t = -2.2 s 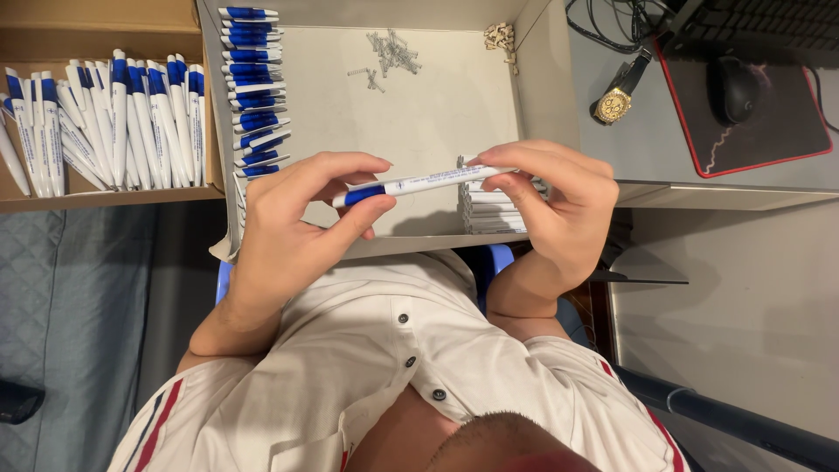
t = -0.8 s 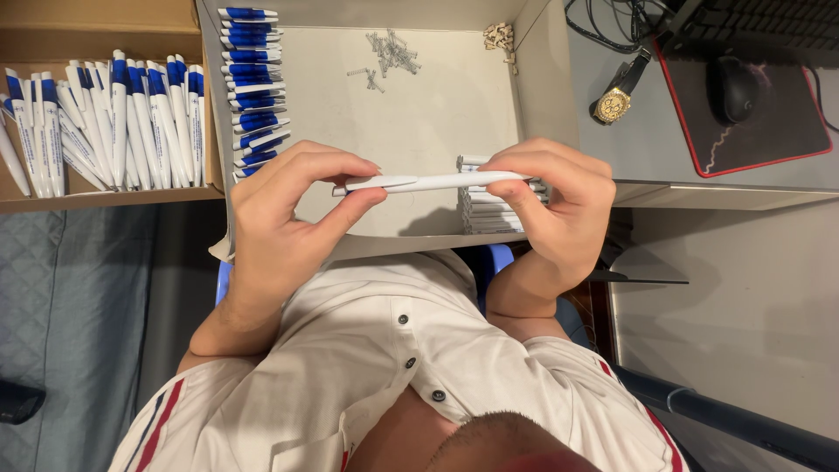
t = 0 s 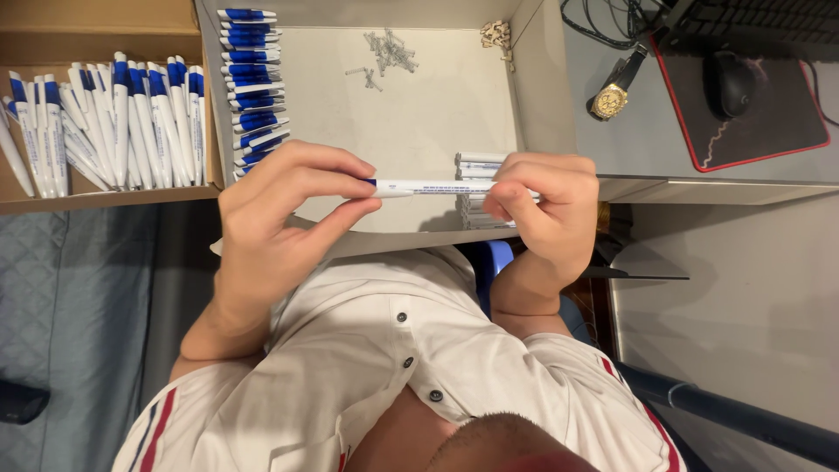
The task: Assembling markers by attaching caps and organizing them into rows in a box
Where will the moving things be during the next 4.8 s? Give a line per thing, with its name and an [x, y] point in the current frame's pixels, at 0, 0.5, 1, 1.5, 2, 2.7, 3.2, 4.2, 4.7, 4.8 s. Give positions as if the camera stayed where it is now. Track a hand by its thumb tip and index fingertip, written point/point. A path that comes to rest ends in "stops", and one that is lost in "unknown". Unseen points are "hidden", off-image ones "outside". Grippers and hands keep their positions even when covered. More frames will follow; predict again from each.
white pen with blue cap: [427, 189] [424, 181] [419, 179] [418, 181] [417, 181] [379, 174] [145, 128] [78, 53] [137, 92] [153, 107]
left hand: [382, 195]/[368, 191] [364, 191]/[357, 173] [362, 185]/[351, 174] [363, 189]/[352, 175] [365, 188]/[351, 175] [331, 175]/[308, 153] [85, 76]/[54, 45] [78, 34]/[88, 0] [105, 90]/[90, 23] [111, 88]/[85, 19]
right hand: [496, 173]/[500, 217] [481, 171]/[482, 168] [476, 171]/[479, 167] [481, 170]/[474, 171] [472, 176]/[469, 173] [474, 176]/[466, 171] [489, 167]/[478, 179] [496, 165]/[483, 174] stops

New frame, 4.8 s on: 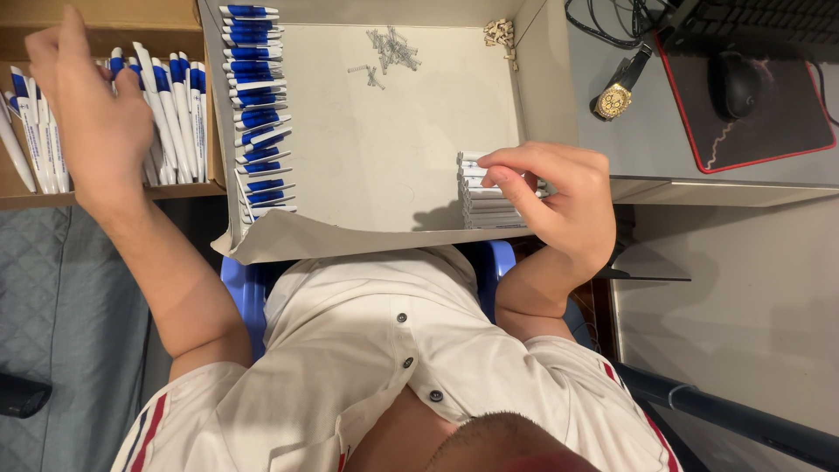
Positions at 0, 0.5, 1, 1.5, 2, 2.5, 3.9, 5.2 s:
white pen barrel: hidden hidden hidden hidden [498, 154] [502, 153] [504, 132] [504, 145]
thin white ink refill: hidden hidden hidden hidden hidden [337, 227] [404, 142] [448, 133]
left hand: [112, 83]/[86, 13] [79, 64]/[82, 12] [187, 86]/[219, 34] [340, 164]/[359, 149] [336, 223]/[332, 208] [322, 230]/[328, 223] [398, 143]/[403, 149] [428, 116]/[419, 117]
right hand: [497, 162]/[485, 171] [499, 160]/[486, 167] [507, 161]/[498, 160] [484, 135]/[486, 136] [486, 149]/[482, 147] [487, 158]/[481, 153] [468, 149]/[475, 135] [470, 154]/[471, 157]

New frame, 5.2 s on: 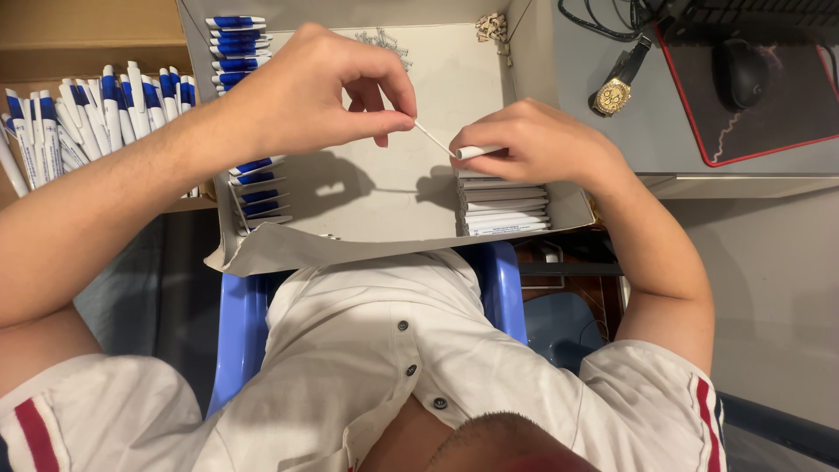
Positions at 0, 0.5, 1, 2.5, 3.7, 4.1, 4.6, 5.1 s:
white pen barrel: [496, 149] [495, 150] [495, 151] [494, 148] [509, 177] [500, 184] [474, 194] [475, 195]
thin white ink refill: [437, 140] [434, 145] [432, 145] [433, 141] [443, 150] [434, 159] [428, 189] [418, 179]
small metal spring: hidden hidden [350, 74] [343, 69] [386, 130] [392, 147] [406, 161] [421, 176]
left hand: [413, 126]/[404, 128] [355, 49]/[362, 39] [343, 117]/[331, 108] [309, 57]/[345, 56] [384, 121]/[370, 117] [356, 115]/[372, 134] [410, 197]/[407, 188] [423, 192]/[435, 181]
right hand: [462, 160]/[463, 162] [459, 161]/[476, 162] [459, 162]/[477, 161] [461, 158]/[488, 159] [507, 168]/[482, 166] [496, 178]/[478, 176] [474, 189]/[446, 185] [440, 216]/[450, 188]

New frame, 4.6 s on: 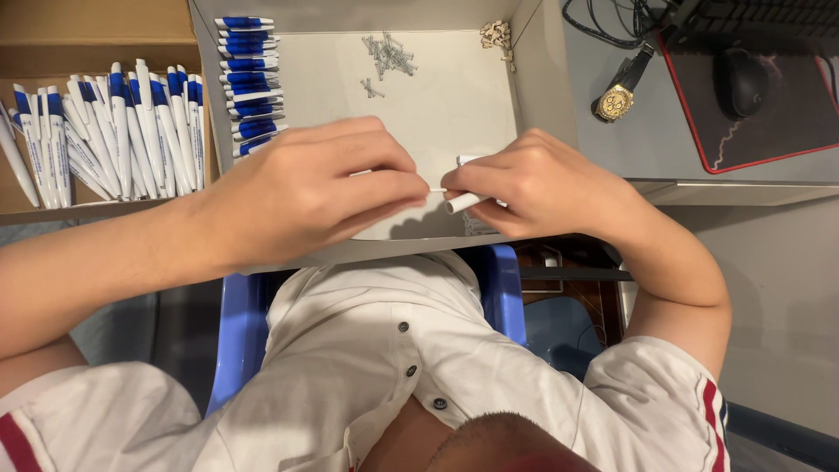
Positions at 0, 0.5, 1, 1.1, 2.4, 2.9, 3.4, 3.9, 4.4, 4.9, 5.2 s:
white pen barrel: [480, 197] [482, 198] [514, 159] [514, 159] [482, 185] [457, 185] [410, 186] [407, 189] [404, 196] stops
thin white ink refill: [435, 190] [428, 179] [413, 155] [414, 155] [426, 182] [404, 182] hidden hidden hidden hidden hidden
small metal spring: [418, 162] [432, 176] [427, 153] [428, 154] hidden hidden hidden hidden hidden hidden hidden
left hand: [420, 198]/[417, 188] [433, 193]/[445, 182] [414, 158]/[414, 135] [415, 156]/[411, 139] [430, 180]/[410, 170] [408, 185]/[389, 170] [415, 186]/[381, 173] [407, 184]/[374, 177] [405, 182]/[376, 181] [406, 186]/[382, 181] [406, 190]/[382, 184]
right hand: [479, 191]/[452, 187] [446, 217]/[456, 190] [482, 155]/[467, 138] [482, 157]/[464, 140] [445, 191]/[449, 167] [483, 63]/[491, 67] [528, 50]/[528, 60] [518, 36]/[520, 48] [511, 33]/[508, 38] [512, 33]/[507, 41] [520, 35]/[512, 48]

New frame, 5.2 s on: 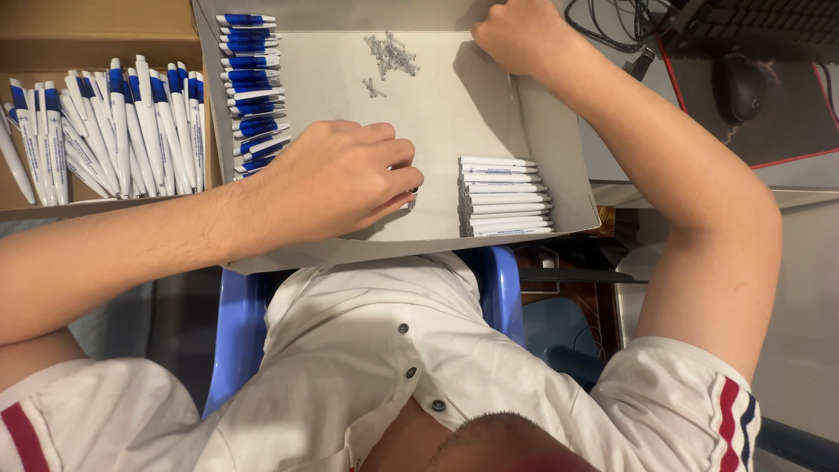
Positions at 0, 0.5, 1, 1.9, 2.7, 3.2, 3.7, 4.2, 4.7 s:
left hand: [409, 190]/[386, 183] [409, 189]/[386, 186] [414, 190]/[387, 189] [407, 197]/[397, 203] [401, 194]/[392, 197] [401, 195]/[390, 196] [312, 169]/[294, 149] [264, 162]/[260, 162] [265, 160]/[263, 168]
right hand: [521, 37]/[513, 50] [526, 39]/[518, 55] [508, 30]/[506, 27] [431, 199]/[439, 195] [423, 188]/[432, 193] [422, 186]/[428, 194] [442, 184]/[432, 186] [427, 188]/[435, 188] [425, 191]/[414, 191]

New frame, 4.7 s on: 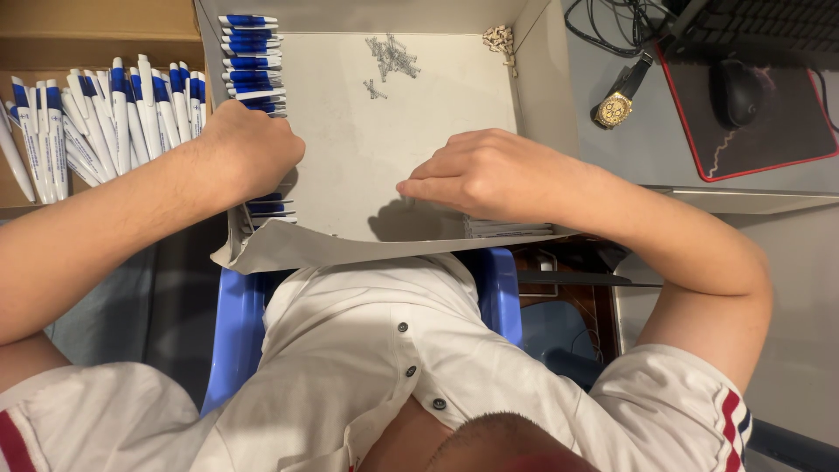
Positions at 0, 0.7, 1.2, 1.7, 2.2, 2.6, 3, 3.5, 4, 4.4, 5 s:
white pen barrel: [410, 201] [426, 196] [462, 181] [460, 135] [475, 142] [478, 144] [470, 157] [470, 168] [470, 161] [473, 168] [451, 170]
blue pen cap with white clip: hidden hidden [326, 142] [373, 124] [390, 137] [397, 142] [392, 155] [388, 162] [394, 166] [404, 174] [357, 169]
left hand: [265, 159]/[262, 166] [267, 165]/[266, 169] [288, 133]/[282, 139] [380, 117]/[368, 110] [392, 137]/[383, 124] [399, 146]/[387, 133] [404, 163]/[402, 145] [406, 175]/[403, 154] [403, 175]/[404, 158] [401, 169]/[415, 158] [378, 172]/[383, 148]
right hand: [424, 190]/[413, 190] [412, 194]/[402, 197] [422, 175]/[400, 171] [437, 133]/[406, 122] [432, 142]/[419, 130] [424, 148]/[421, 129] [421, 159]/[430, 148] [421, 172]/[427, 153] [412, 173]/[420, 159] [417, 175]/[422, 129] [444, 190]/[435, 142]

